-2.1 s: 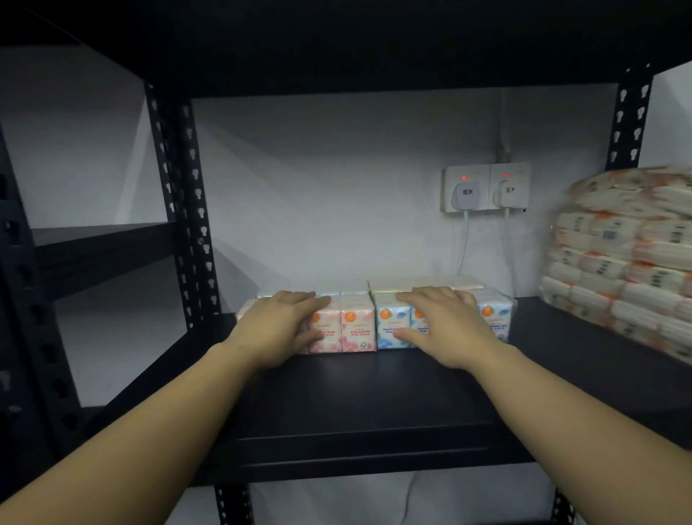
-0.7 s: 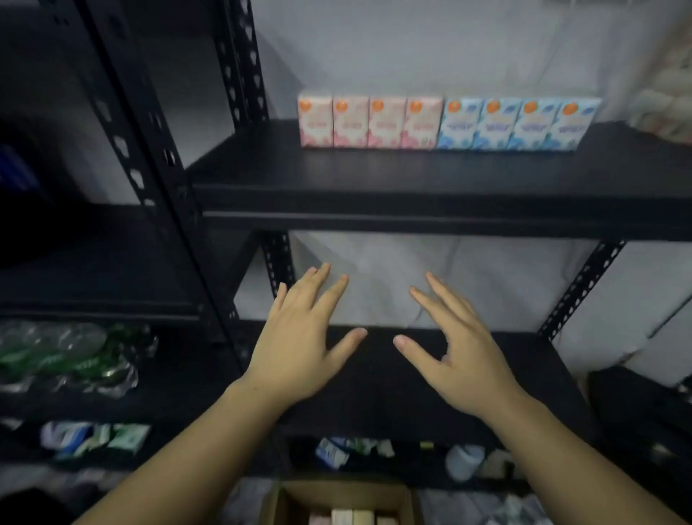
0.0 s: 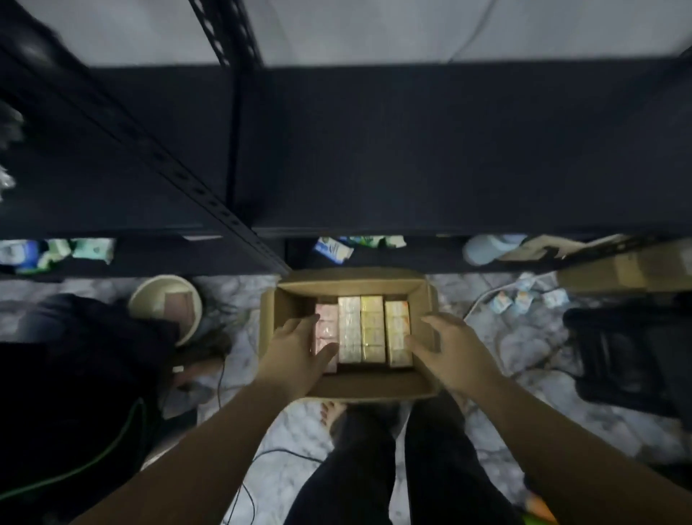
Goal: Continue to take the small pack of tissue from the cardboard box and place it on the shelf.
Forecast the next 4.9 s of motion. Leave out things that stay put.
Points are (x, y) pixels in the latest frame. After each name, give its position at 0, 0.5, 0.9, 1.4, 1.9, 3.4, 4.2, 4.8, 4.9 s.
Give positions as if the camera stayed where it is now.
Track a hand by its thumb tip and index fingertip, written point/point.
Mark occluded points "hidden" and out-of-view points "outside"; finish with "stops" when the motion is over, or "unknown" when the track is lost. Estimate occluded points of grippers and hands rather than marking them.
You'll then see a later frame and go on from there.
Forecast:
left hand: (333, 342)/(319, 313) (344, 338)/(326, 325) (343, 335)/(319, 325) (336, 341)/(313, 328) (337, 340)/(310, 327) unknown
right hand: (406, 338)/(419, 317) (407, 323)/(434, 300) (399, 324)/(434, 300) (393, 324)/(419, 297) (365, 335)/(385, 327) unknown

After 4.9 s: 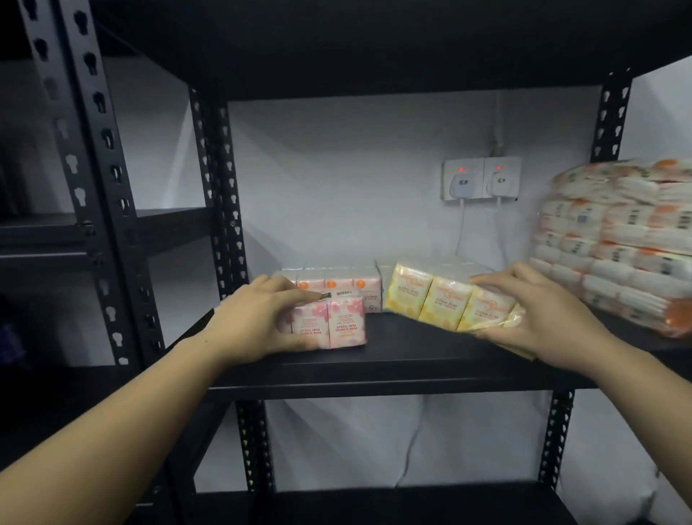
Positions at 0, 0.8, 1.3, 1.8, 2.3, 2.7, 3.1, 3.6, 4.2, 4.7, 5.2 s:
bright pink tissue multipack: (301, 323) (278, 316) (278, 316) (278, 316) (278, 316) (278, 316) (292, 321) (298, 326) (293, 325) (297, 313) (301, 297)
yellow tissue multipack: (456, 305) (459, 322) (476, 321) (503, 340) (481, 340) (487, 330) (475, 319) (456, 306) (433, 305) stops
left hand: (316, 341)/(320, 289) (395, 316)/(395, 284) (410, 317)/(409, 293) (473, 299)/(429, 315) (483, 315)/(463, 305) (456, 325)/(442, 304) (374, 325)/(356, 288) (322, 319)/(312, 289) (259, 303)/(234, 289) (264, 309)/(236, 299) (261, 255)/(250, 263)
right hand: (480, 336)/(469, 282) (508, 327)/(508, 292) (519, 326)/(532, 299) (520, 333)/(527, 334) (501, 325)/(489, 296) (491, 319)/(498, 301) (435, 326)/(438, 285) (417, 310)/(427, 279) (335, 283)/(357, 300) (339, 296)/(359, 278) (339, 301)/(345, 300)

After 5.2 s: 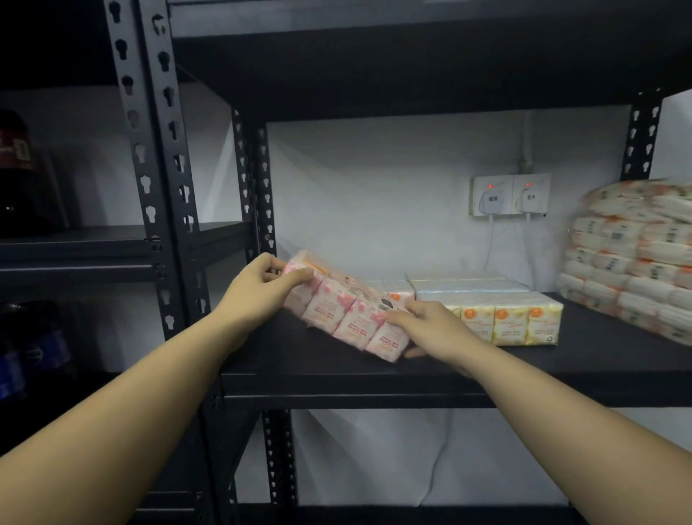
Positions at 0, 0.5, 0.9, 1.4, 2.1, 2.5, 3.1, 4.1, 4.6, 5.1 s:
bright pink tissue multipack: (346, 308) (341, 298) (382, 300) (385, 295) (356, 299) (359, 331) (358, 331) (362, 315) (364, 313) (363, 309)
yellow tissue multipack: (492, 320) (492, 320) (492, 320) (492, 320) (492, 320) (492, 320) (490, 317) (487, 313) (489, 314) (480, 309)
left hand: (313, 269)/(299, 275) (336, 266)/(296, 245) (372, 336)/(365, 315) (380, 244)/(370, 228) (350, 260)/(329, 258) (308, 329)/(313, 309) (371, 335)/(360, 289) (380, 319)/(372, 285) (391, 329)/(387, 293) (373, 318)/(382, 293)
right hand: (381, 313)/(384, 313) (351, 281)/(366, 252) (386, 235)/(397, 221) (397, 201)/(383, 244) (360, 345)/(373, 285) (374, 335)/(377, 301) (424, 306)/(432, 280) (447, 318)/(451, 286) (450, 324)/(452, 290) (454, 312)/(452, 291)

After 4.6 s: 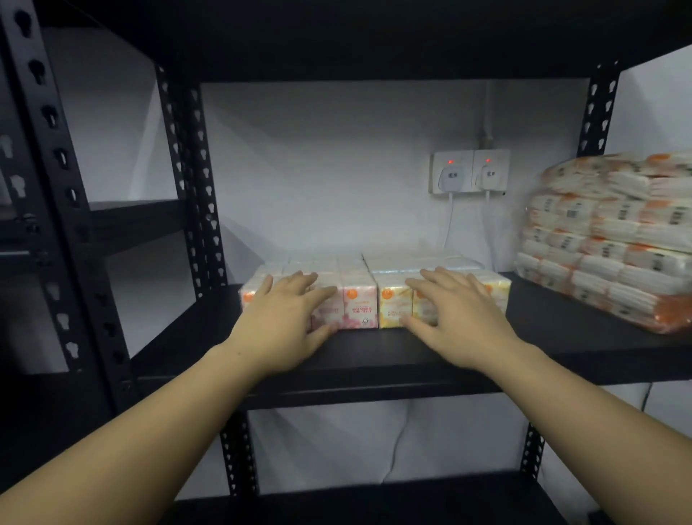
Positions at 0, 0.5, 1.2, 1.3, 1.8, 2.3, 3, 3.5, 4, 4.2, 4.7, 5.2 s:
yellow tissue multipack: (443, 300) (436, 295) (434, 281) stops
pink and white tissue multipack: hidden hidden outside outside outside outside outside outside outside outside (303, 298) (287, 333)
yellow and orange tissue multipack: hidden hidden outside outside outside outside outside outside outside outside (419, 317) (473, 305)
left hand: (338, 320)/(335, 280) (322, 307)/(333, 280) outside/(327, 485) outside outside outside outside outside outside outside/(238, 522) (318, 321)/(271, 254) (287, 334)/(304, 292)
right hand: (402, 312)/(405, 275) (409, 298)/(407, 275) outside/(390, 500) outside outside outside outside outside outside outside/(394, 484) (399, 310)/(425, 254) (441, 310)/(445, 252)

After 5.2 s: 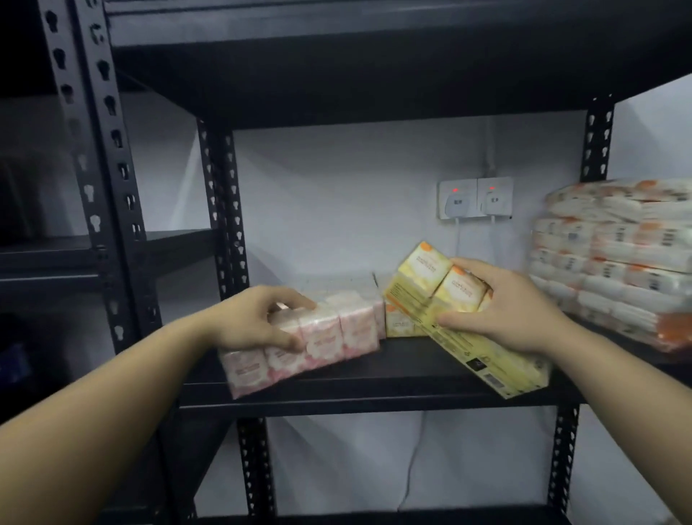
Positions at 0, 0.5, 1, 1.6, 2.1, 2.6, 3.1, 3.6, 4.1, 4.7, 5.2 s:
pink and white tissue multipack: (303, 344) (310, 346) (305, 341) (306, 341) (302, 345) (295, 348) (284, 361) (291, 380) (305, 386) (308, 386) (294, 361)
yellow and orange tissue multipack: (465, 319) (462, 316) (468, 336) (456, 330) stops
left hand: (303, 346)/(318, 308) (365, 309)/(362, 277) (365, 327)/(364, 307) (365, 328)/(364, 306) (307, 343)/(298, 308) (270, 344)/(268, 312) (236, 378)/(257, 339) (277, 380)/(287, 346) (289, 375)/(305, 348) (289, 376)/(299, 329) (279, 353)/(281, 324)
right hand: (437, 324)/(439, 273) (433, 331)/(425, 266) (429, 346)/(436, 307) (417, 337)/(424, 305) (355, 318)/(366, 305) (337, 344)/(351, 308) (339, 337)/(349, 317) (294, 361)/(315, 346) (323, 388)/(320, 341) (314, 409)/(316, 362) (340, 351)/(343, 327)

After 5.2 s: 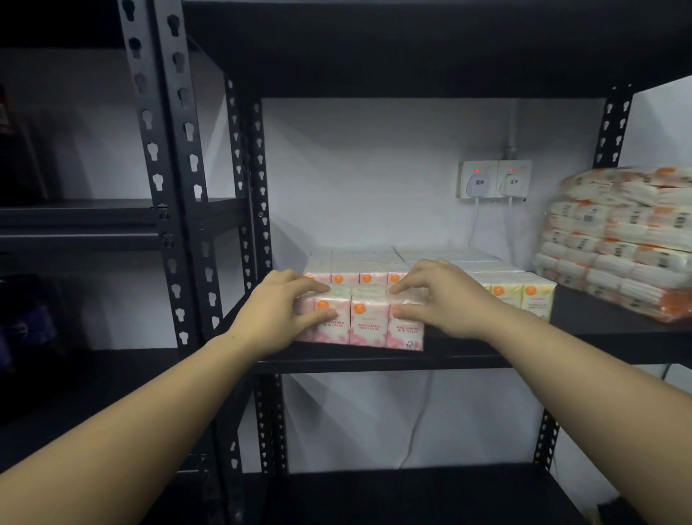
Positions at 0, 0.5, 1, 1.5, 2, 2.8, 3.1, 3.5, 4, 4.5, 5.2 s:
pale pink tissue multipack: (355, 259) (355, 259) (355, 259) (355, 259) (355, 259) (355, 259) (355, 259) (355, 259) (356, 258) (351, 267) (368, 266)
blue tissue multipack: (454, 259) (454, 259) (454, 259) (454, 259) (454, 259) (454, 259) (454, 259) (454, 259) (444, 257) (437, 262) (450, 263)
bright pink tissue multipack: (357, 273) (357, 273) (357, 273) (357, 273) (364, 268) (388, 269) (403, 269) stops
yellow tissue multipack: (474, 267) (474, 267) (474, 267) (474, 267) (466, 266) (488, 266) (501, 267) (498, 267) (493, 278) stops
pink and white tissue multipack: (353, 318) (351, 309) (360, 301) (364, 301) (364, 301) (394, 302) (411, 302) (415, 301) stops
yellow and orange tissue multipack: (489, 296) (487, 299) (486, 300) (489, 300) (486, 300) (515, 301) (533, 301) (537, 300) (524, 306) stops
left hand: (334, 312)/(328, 288) (366, 309)/(359, 273) (377, 302)/(370, 271) (379, 303)/(356, 259) (350, 299)/(338, 276) (388, 288)/(348, 265) (404, 288)/(361, 261) (404, 285)/(360, 253) (341, 247)/(313, 234) (335, 245)/(314, 241) (349, 244)/(328, 240)
right hand: (390, 312)/(389, 291) (426, 289)/(436, 264) (459, 299)/(453, 276) (454, 305)/(455, 267) (463, 293)/(466, 264) (497, 294)/(496, 268) (514, 293)/(512, 268) (510, 281)/(509, 261) (448, 245)/(448, 244) (431, 256)/(433, 247) (435, 254)/(442, 248)

